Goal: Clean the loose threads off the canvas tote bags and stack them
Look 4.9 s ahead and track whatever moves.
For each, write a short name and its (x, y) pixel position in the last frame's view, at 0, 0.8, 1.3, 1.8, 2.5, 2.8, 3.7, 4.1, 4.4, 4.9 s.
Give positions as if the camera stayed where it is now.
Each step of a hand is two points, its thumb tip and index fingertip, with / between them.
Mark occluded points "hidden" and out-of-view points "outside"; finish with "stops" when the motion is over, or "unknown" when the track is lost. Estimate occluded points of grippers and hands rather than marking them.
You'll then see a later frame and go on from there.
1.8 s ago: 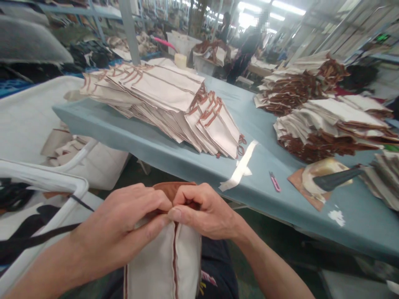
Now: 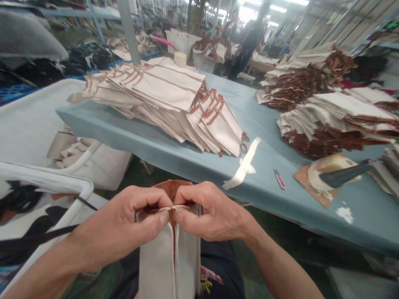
cream canvas tote bag with brown trim: (170, 249) (170, 248) (184, 241) (178, 247) (175, 241) (171, 244) (172, 238) (186, 237) (192, 239) (201, 237)
left hand: (171, 214)/(161, 231) (157, 205)/(160, 217) (164, 212)/(161, 234) (145, 220)/(180, 220) (164, 213)/(169, 216) (163, 210)/(166, 229) (163, 201)/(159, 219) (182, 189)/(162, 218) (190, 201)/(168, 226) (198, 203)/(173, 218)
right hand: (173, 216)/(187, 219) (173, 212)/(184, 212) (174, 202)/(202, 214) (179, 209)/(197, 220) (164, 224)/(193, 226) (172, 220)/(188, 227) (181, 210)/(190, 216) (190, 210)/(199, 218) (200, 210)/(203, 220) (195, 216)/(202, 207)

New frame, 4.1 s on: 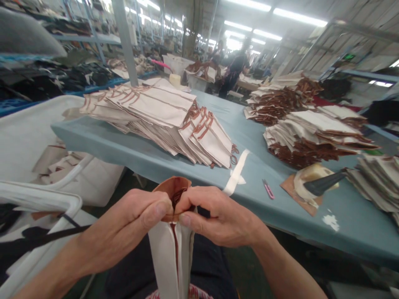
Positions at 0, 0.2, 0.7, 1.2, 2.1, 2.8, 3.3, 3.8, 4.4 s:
cream canvas tote bag with brown trim: (171, 248) (178, 249) (187, 247) (187, 244) (173, 241) (188, 233) (195, 228) (211, 226) (219, 221)
white tape strip: (238, 171) (238, 171) (238, 171) (238, 171) (238, 171) (238, 171) (238, 175) (243, 177) (256, 174)
left hand: (169, 201)/(150, 230) (177, 212)/(155, 238) (185, 214)/(161, 231) (175, 208)/(164, 232) (166, 220)/(160, 245) unknown
right hand: (176, 220)/(184, 228) (187, 221)/(189, 231) (180, 226)/(189, 218) (178, 211)/(182, 212) (164, 224)/(166, 219) (205, 207)/(206, 209) (218, 195)/(215, 201) (232, 206)/(231, 196) (233, 207)/(231, 208)

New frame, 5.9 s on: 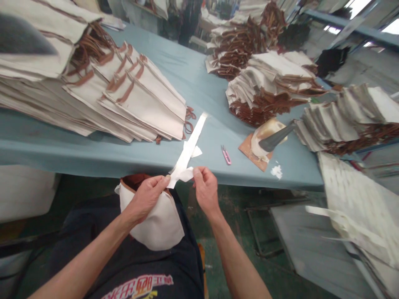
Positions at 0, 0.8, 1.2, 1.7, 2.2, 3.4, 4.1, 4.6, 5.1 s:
cream canvas tote bag with brown trim: (156, 221) (166, 212) (166, 204) (155, 213) (76, 289) outside outside outside outside
white tape strip: (190, 149) (194, 135) (195, 129) (183, 135) (68, 224) outside hidden hidden hidden
left hand: (175, 175)/(167, 191) (182, 171)/(181, 165) (180, 169)/(183, 166) (180, 168)/(184, 166) (38, 229)/(121, 194) outside outside (6, 298)/outside (9, 296)/(56, 286)
right hand: (194, 166)/(194, 176) (210, 104)/(205, 107) (225, 66)/(224, 74) (162, 53)/(170, 66) (134, 166)/(147, 166) (59, 262)/(82, 268) outside outside outside

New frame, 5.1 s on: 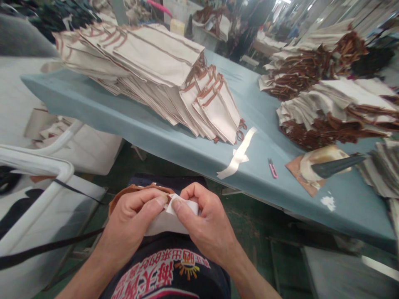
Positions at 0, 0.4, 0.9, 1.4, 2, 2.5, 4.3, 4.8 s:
cream canvas tote bag with brown trim: (162, 219) (162, 212) (160, 212) (158, 209) (169, 235) (168, 233) hidden outside
white tape strip: (181, 206) (183, 202) (181, 204) (171, 210) (176, 249) (174, 255) hidden (63, 172)
left hand: (164, 197)/(171, 207) (175, 205)/(175, 203) (166, 201)/(172, 208) (162, 205)/(171, 212) (161, 208)/(167, 222) (154, 213)/(163, 223) unknown
right hand: (173, 202)/(180, 210) (174, 197)/(180, 207) (171, 197)/(177, 207) (172, 196)/(176, 208) (162, 216)/(162, 201) (171, 220)/(187, 220) unknown

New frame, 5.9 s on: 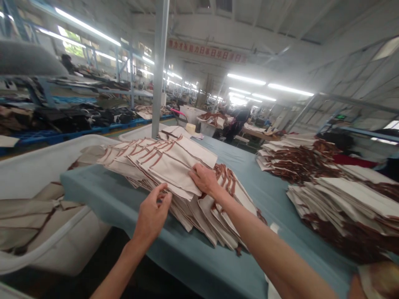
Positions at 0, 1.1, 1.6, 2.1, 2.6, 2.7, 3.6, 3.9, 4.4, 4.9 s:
cream canvas tote bag with brown trim: (181, 166) (397, 214) outside outside outside outside hidden hidden hidden hidden
right hand: (189, 173)/(193, 173) outside/(369, 194) outside unknown

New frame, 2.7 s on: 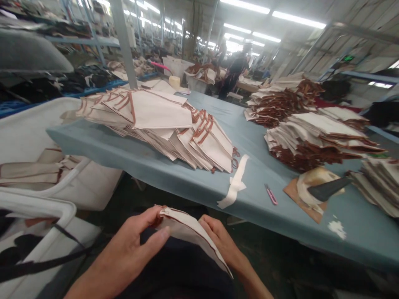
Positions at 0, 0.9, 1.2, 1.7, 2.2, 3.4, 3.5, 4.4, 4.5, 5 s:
cream canvas tote bag with brown trim: (190, 235) (187, 277) (177, 259) (181, 282) (181, 283) (178, 292) (178, 292) (180, 288) (180, 289) outside
left hand: (168, 225)/(170, 226) (175, 253)/(172, 274) (167, 250)/(164, 273) (168, 261)/(172, 282) (161, 253)/(165, 266) (164, 278)/(161, 298) (162, 276)/(159, 296) (160, 266)/(155, 286) (164, 268)/(157, 284) (175, 293)/outside
right hand: (197, 217)/(205, 236) (175, 265)/(184, 254) (170, 244)/(174, 249) (171, 254)/(180, 261) (171, 251)/(180, 259) (168, 266)/(182, 272) (167, 265)/(181, 270) (168, 263)/(182, 271) (168, 263)/(183, 270) (171, 296)/(187, 295)

